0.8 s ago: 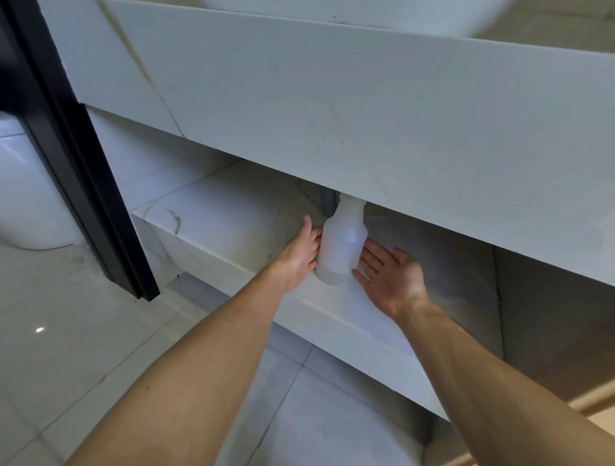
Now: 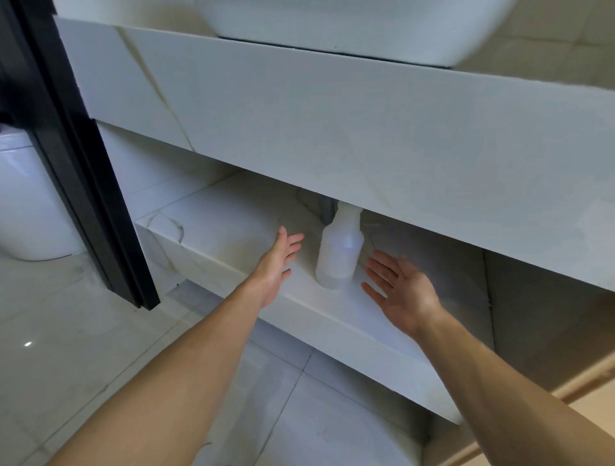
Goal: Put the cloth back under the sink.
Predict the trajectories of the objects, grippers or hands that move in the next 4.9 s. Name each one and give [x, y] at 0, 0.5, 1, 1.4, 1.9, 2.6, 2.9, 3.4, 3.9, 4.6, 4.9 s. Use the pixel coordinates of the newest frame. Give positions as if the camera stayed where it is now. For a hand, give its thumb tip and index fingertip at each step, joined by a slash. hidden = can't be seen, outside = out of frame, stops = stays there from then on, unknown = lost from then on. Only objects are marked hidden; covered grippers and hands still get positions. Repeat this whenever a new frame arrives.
left hand: [282, 228]/[304, 235] [230, 265]/[227, 271] outside outside outside outside outside outside outside outside outside
right hand: [395, 258]/[374, 254] [246, 277]/[239, 284] outside outside outside outside outside outside outside outside outside

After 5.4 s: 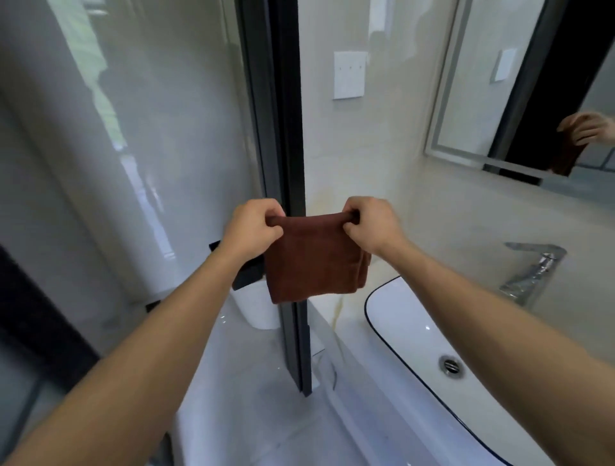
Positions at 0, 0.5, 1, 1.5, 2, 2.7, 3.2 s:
brown folded cloth: [315, 258] [267, 377] [304, 438] [337, 436] [363, 420] [380, 407] [380, 413]
left hand: [275, 230]/[285, 224] [234, 360]/[243, 348] [285, 408]/[294, 411] [324, 406]/[332, 411] [357, 384]/[363, 388] [372, 401]/[374, 385] [379, 399]/[381, 384]
right hand: [351, 225]/[344, 221] [303, 362]/[294, 351] [328, 430]/[318, 430] [362, 434]/[353, 428] [390, 421]/[382, 408] [375, 412]/[388, 398] [378, 412]/[396, 401]

